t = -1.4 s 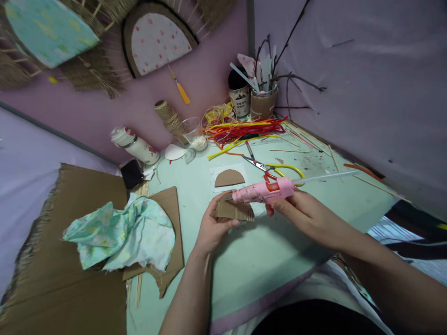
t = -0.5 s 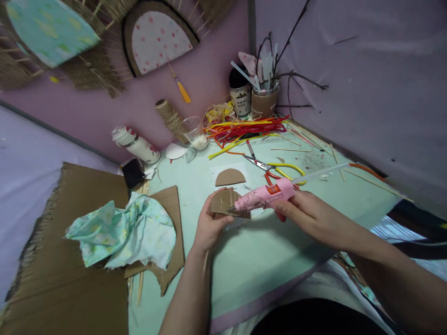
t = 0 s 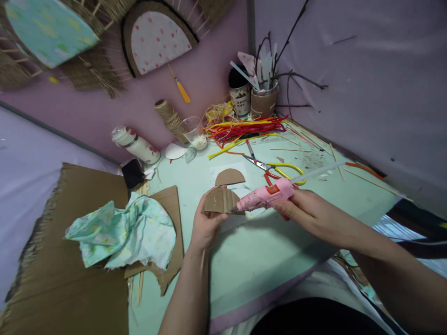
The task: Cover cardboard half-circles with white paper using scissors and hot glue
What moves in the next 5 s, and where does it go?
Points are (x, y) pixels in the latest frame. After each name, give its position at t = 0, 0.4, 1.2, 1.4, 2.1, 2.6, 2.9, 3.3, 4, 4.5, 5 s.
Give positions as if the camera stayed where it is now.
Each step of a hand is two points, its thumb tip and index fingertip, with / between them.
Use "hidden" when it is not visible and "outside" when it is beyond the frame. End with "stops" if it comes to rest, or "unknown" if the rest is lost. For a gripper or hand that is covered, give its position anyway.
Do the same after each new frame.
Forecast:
pink hot glue gun: (270, 195) (271, 194) (301, 162) (318, 156) (320, 169) (330, 173) stops
larger cardboard half-circle: (223, 201) (221, 200) (204, 194) (219, 192) (241, 205) (239, 206) (235, 205) stops
left hand: (227, 214)/(217, 188) (226, 214)/(215, 188) (207, 201)/(200, 184) (224, 201)/(214, 181) (241, 215)/(233, 187) (240, 215)/(230, 186) (232, 220)/(218, 191) (225, 229)/(218, 205) (226, 230)/(220, 206) (226, 230)/(220, 207) (229, 224)/(231, 207)
right hand: (270, 200)/(282, 219) (270, 199)/(260, 211) (299, 171)/(278, 171) (315, 163)/(311, 162) (329, 170)/(329, 159) (249, 209)/(235, 190) (249, 207)/(239, 189) (249, 209)/(238, 190) (247, 209)/(237, 193) (247, 210)/(237, 193) (255, 202)/(245, 192)

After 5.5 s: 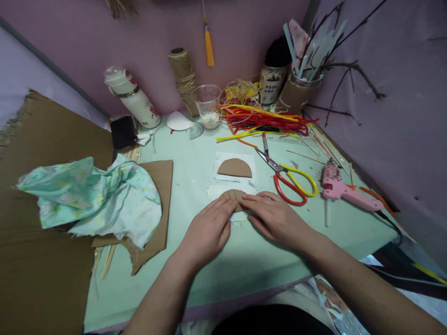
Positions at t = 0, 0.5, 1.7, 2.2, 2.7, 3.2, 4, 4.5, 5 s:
larger cardboard half-circle: (235, 199) (236, 202) (203, 190) (209, 182) (207, 180) (208, 174) (211, 182) (214, 190) (211, 180)
larger white sheet: (234, 198) (233, 198) (209, 182) (211, 167) (208, 163) (208, 160) (211, 166) (213, 169) (211, 164)
left hand: (228, 222)/(241, 202) (230, 227)/(242, 203) (179, 167)/(182, 174) (203, 185)/(197, 162) (202, 182)/(195, 162) (205, 182)/(197, 168) (211, 187)/(203, 170) (208, 186)/(200, 163) (211, 186)/(201, 169)
right hand: (253, 215)/(237, 203) (251, 217)/(238, 205) (209, 179)/(212, 164) (215, 182)/(218, 164) (216, 182)/(220, 166) (220, 177)/(224, 161) (218, 184)/(221, 167) (218, 183)/(220, 166) (218, 182)/(222, 164)

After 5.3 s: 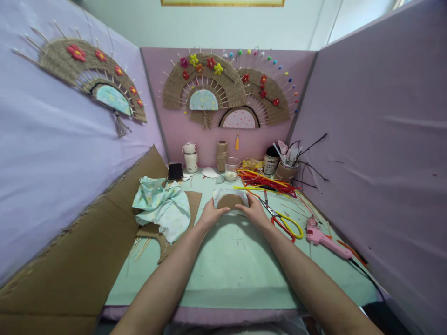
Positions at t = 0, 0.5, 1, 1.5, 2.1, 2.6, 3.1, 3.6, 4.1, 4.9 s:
larger cardboard half-circle: (230, 202) (229, 201) (221, 201) (213, 197) (212, 195) (210, 195) (200, 191) (190, 191) (217, 196) (218, 199)
larger white sheet: (230, 197) (229, 197) (226, 203) (217, 198) (216, 197) (215, 196) (204, 192) (193, 191) (221, 198) (222, 200)
red and yellow scissors: (275, 217) (275, 217) (275, 217) (275, 214) (276, 218) (277, 220) (240, 200) (225, 216) (245, 201) (244, 203)
left hand: (231, 208)/(224, 196) (227, 203)/(222, 197) (224, 197)/(225, 195) (212, 194)/(211, 190) (211, 193)/(210, 189) (211, 192)/(209, 187) (198, 189)/(195, 185) (186, 188)/(187, 184) (219, 195)/(215, 189) (225, 198)/(219, 192)
right hand: (235, 205)/(237, 197) (235, 204)/(237, 197) (233, 203)/(235, 203) (274, 216)/(276, 214) (289, 231)/(289, 233) (283, 231)/(283, 226) (233, 201)/(236, 202) (219, 216)/(223, 221) (234, 201)/(238, 203) (233, 201)/(236, 207)

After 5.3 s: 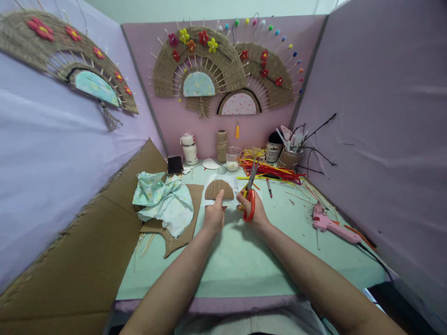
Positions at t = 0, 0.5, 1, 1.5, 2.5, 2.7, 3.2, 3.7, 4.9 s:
larger cardboard half-circle: (219, 191) (195, 183) (188, 184) (193, 185) (192, 186) (193, 185) (192, 185) (192, 185) (197, 185)
larger white sheet: (221, 191) (199, 183) (192, 184) (197, 185) (196, 186) (196, 185) (196, 185) (195, 185) (199, 184)
red and yellow scissors: (243, 197) (237, 200) (226, 214) (226, 212) (227, 211) stops
left hand: (224, 189)/(220, 185) (196, 182)/(192, 178) (188, 181)/(186, 178) (193, 182)/(189, 179) (192, 183)/(188, 179) (192, 183)/(189, 180) (192, 183)/(189, 179) (191, 183)/(187, 178) (196, 182)/(194, 178)

